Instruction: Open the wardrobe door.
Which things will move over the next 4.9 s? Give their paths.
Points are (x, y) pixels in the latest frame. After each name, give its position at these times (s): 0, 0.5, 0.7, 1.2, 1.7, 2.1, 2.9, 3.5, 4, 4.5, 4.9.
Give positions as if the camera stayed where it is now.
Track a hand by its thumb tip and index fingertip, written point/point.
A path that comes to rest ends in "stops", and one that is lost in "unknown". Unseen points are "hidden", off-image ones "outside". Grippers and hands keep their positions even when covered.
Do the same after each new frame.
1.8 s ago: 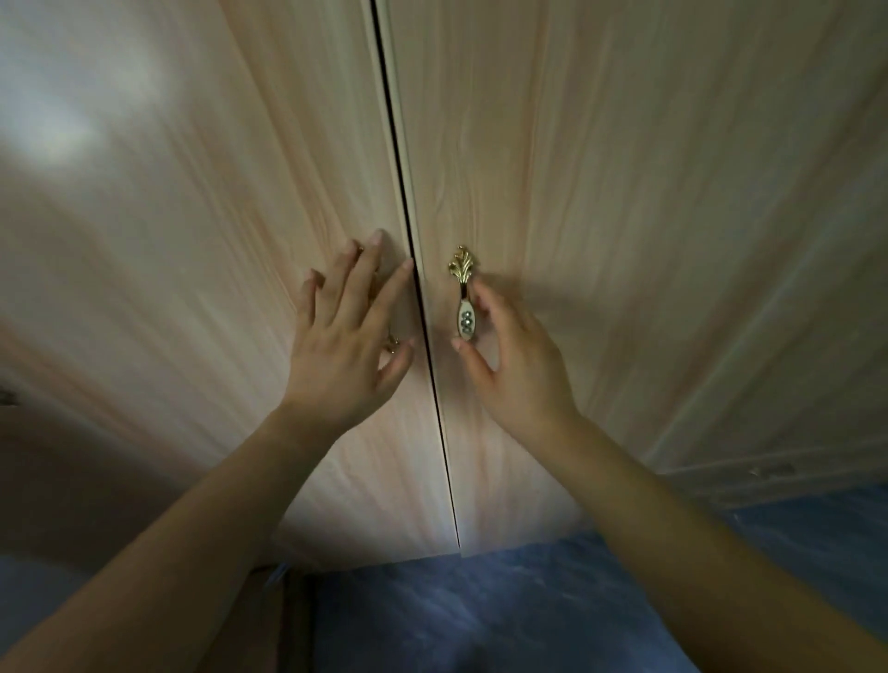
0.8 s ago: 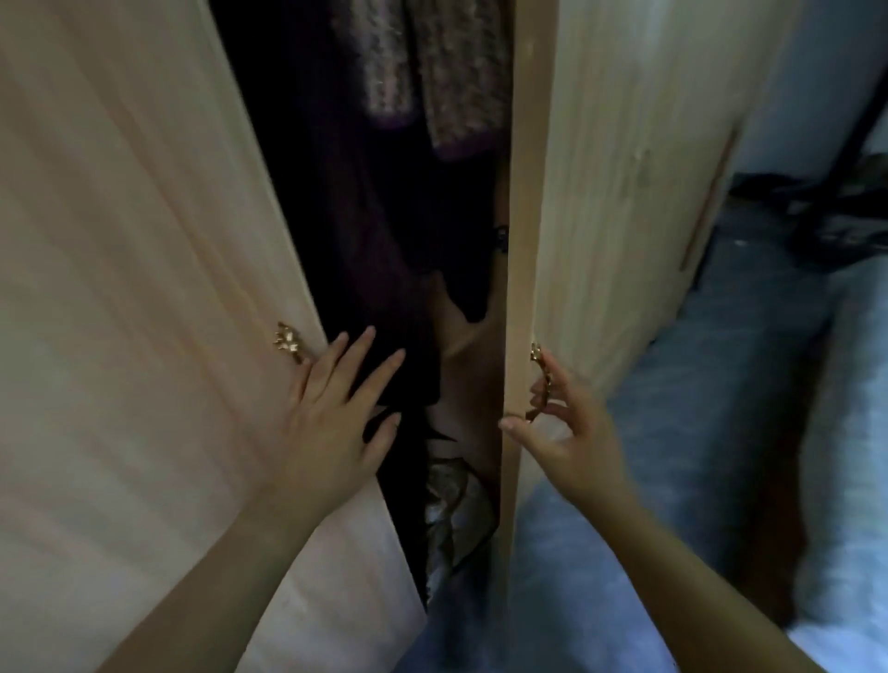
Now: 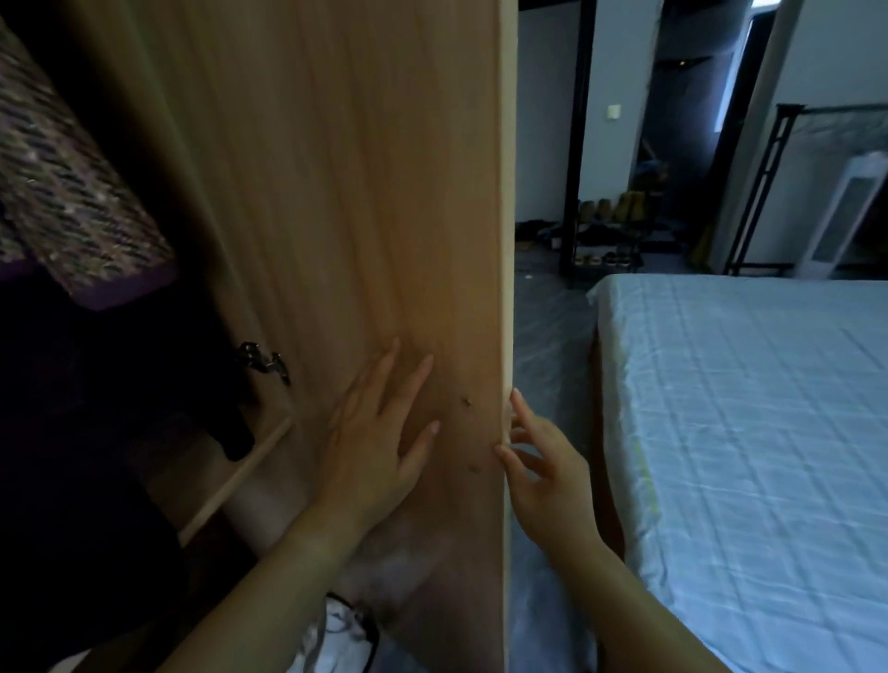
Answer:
wooden wardrobe door: (375, 278) (372, 256) (373, 267) outside stops
left hand: (437, 420)/(426, 351) (482, 354)/(467, 306) (476, 360)/(464, 311) (363, 451)/(349, 403) outside outside outside unknown
right hand: (499, 445)/(517, 386) (530, 364)/(538, 319) (532, 368)/(538, 323) (440, 446)/(445, 417) outside outside outside unknown

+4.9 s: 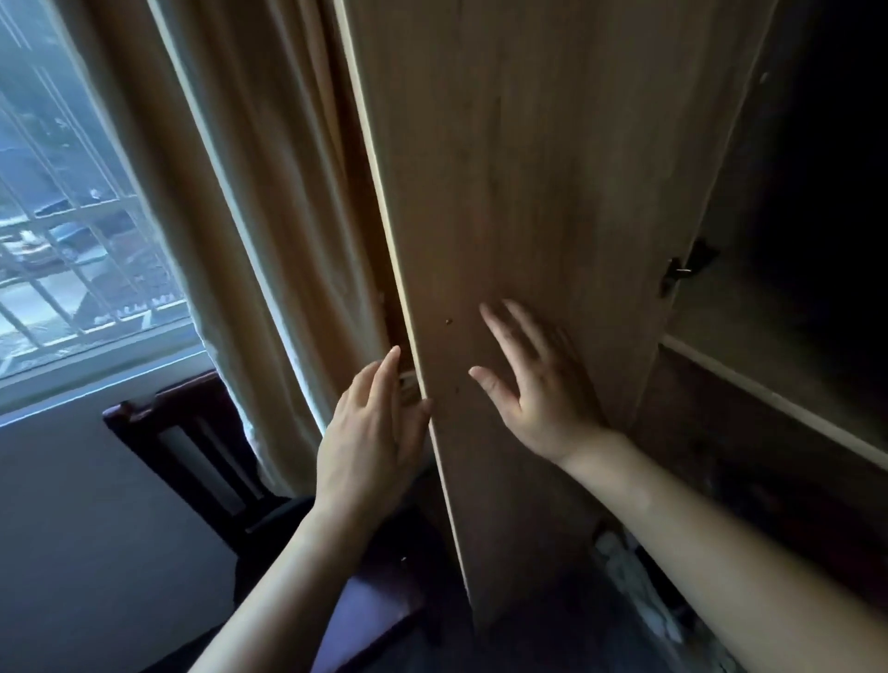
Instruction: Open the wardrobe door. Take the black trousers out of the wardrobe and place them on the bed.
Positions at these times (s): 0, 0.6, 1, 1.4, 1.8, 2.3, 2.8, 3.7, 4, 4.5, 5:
left hand: (429, 401)/(396, 348) (874, 643)/(837, 509) unknown
right hand: (473, 362)/(486, 306) outside unknown

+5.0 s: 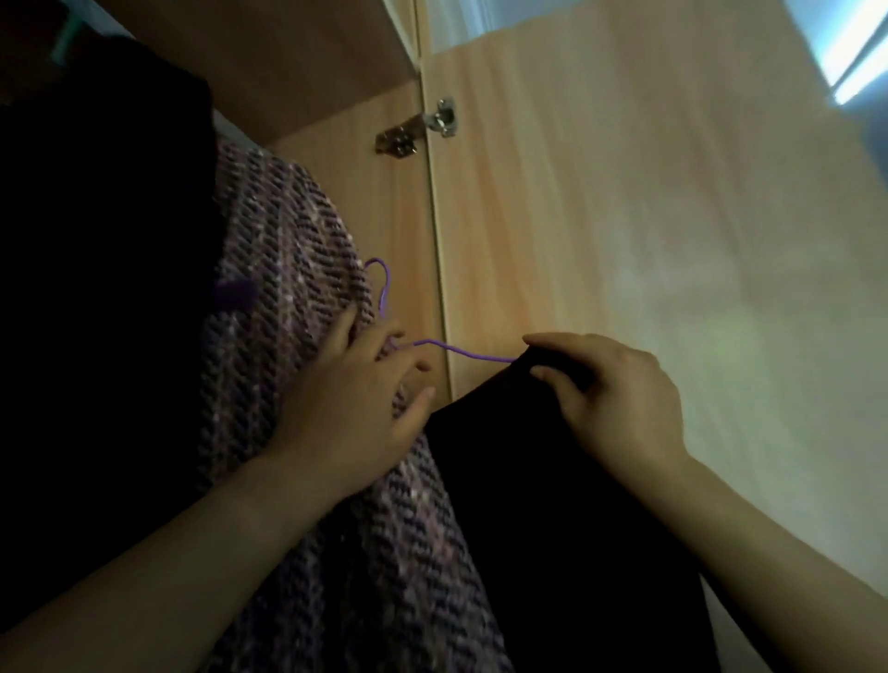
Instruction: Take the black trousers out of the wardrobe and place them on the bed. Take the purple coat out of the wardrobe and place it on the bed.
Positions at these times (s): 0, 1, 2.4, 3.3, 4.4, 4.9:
black trousers on purple hanger: (569, 534) hidden outside outside hidden hidden
purple tweed coat on hanger: (326, 402) hidden hidden hidden (240, 573) (240, 573)
left hand: (425, 384)/(413, 373) outside outside outside unknown

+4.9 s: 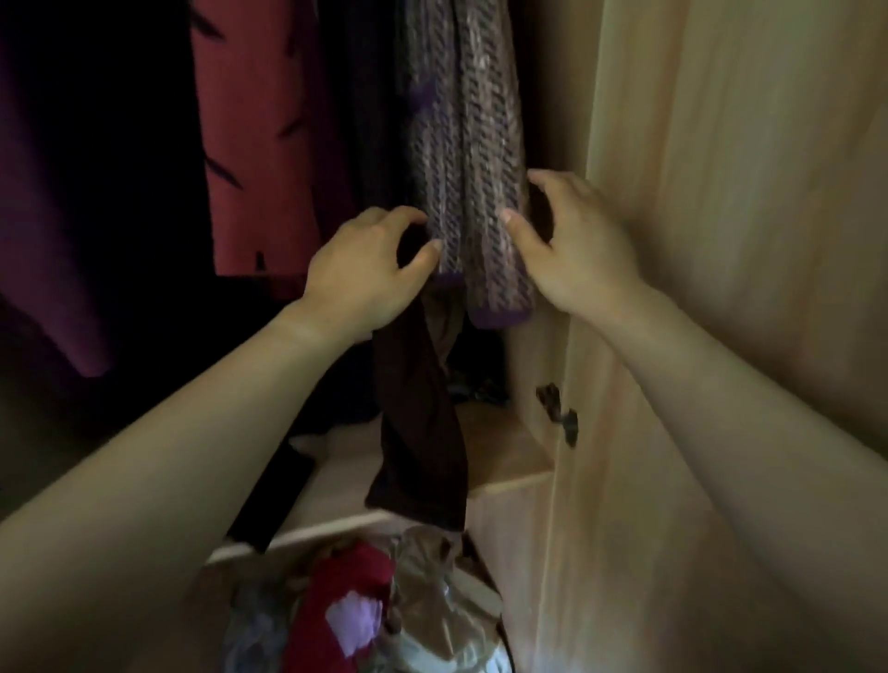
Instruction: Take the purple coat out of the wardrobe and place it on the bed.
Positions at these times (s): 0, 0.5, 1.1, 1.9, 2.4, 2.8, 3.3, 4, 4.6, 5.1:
purple tweed coat on hanger: (472, 153) (472, 153) (510, 49) outside outside outside outside (566, 162) (642, 295) outside
brown trousers on teal hanger: (402, 319) (402, 319) (408, 68) (404, 40) (391, 53) (384, 54) (378, 61) (448, 13) hidden hidden
left hand: (439, 242)/(422, 214) outside outside outside outside outside outside (450, 39)/outside (572, 2)/(621, 5) unknown
right hand: (507, 205)/(530, 168) outside outside outside outside outside outside outside (778, 8)/outside unknown

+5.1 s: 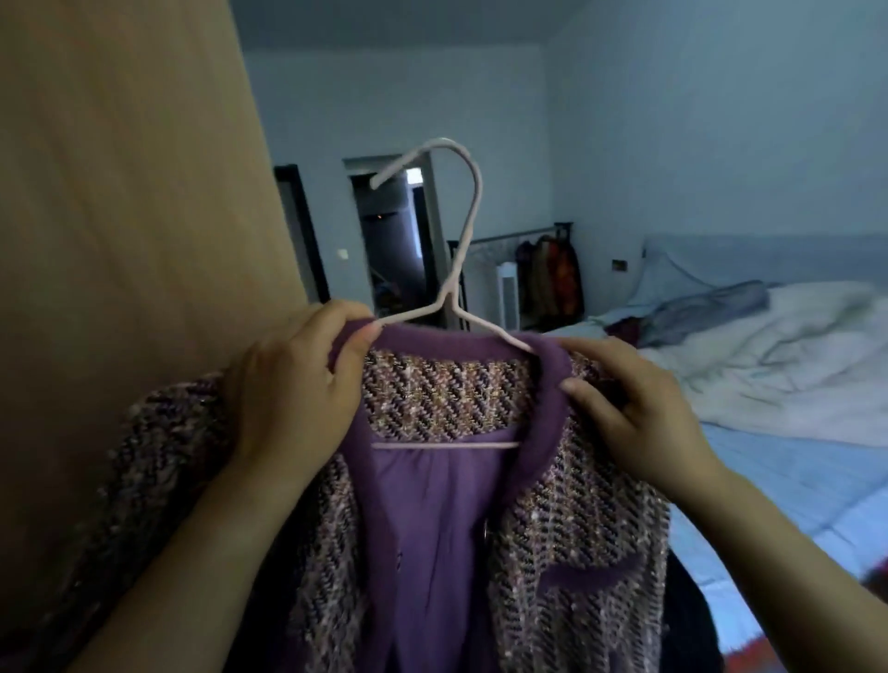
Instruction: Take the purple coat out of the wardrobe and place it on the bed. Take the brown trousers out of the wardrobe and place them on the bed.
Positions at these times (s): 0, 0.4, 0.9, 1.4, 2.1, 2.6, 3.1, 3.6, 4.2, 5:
purple tweed coat on hanger: (430, 513) (712, 588) (720, 583) (612, 527) (585, 556) (569, 573) stops
left hand: (372, 323)/(369, 324) (699, 421)/(689, 423) (668, 424)/(661, 423) (566, 396)/(566, 396) (554, 451)/(540, 456) (581, 503)/(565, 514) outside outside unknown
right hand: (562, 381)/(548, 346) (871, 444)/(842, 409) (779, 425)/(762, 408) (631, 397)/(621, 389) (585, 441)/(578, 440) (587, 474)/(576, 486) (545, 660)/(521, 659) outside unknown

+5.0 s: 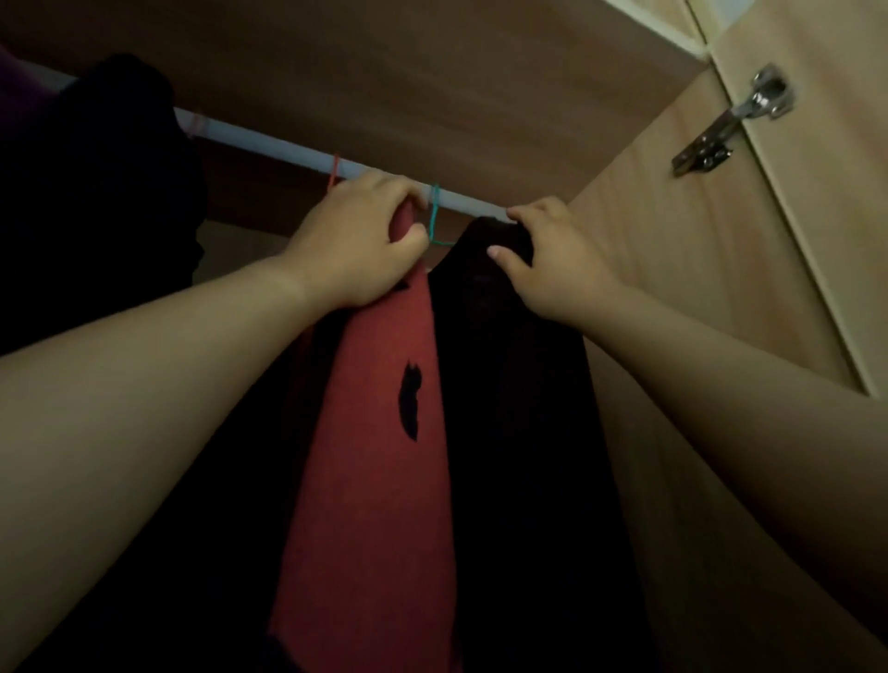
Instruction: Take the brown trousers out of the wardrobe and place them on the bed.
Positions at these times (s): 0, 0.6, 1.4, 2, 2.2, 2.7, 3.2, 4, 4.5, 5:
brown trousers on teal hanger: (527, 458) (495, 453) (525, 440) (753, 608) outside hidden hidden hidden hidden hidden
red sweater with black marks: (375, 458) (310, 463) (306, 461) (379, 447) (395, 474) outside hidden hidden hidden hidden
left hand: (422, 220)/(425, 193) (398, 296)/(400, 266) (387, 307)/(391, 271) (519, 418)/(522, 367) (654, 458)/(617, 373) unknown
right hand: (490, 243)/(510, 205) (491, 259)/(500, 237) (565, 236)/(566, 220) (789, 420)/(767, 375) outside unknown

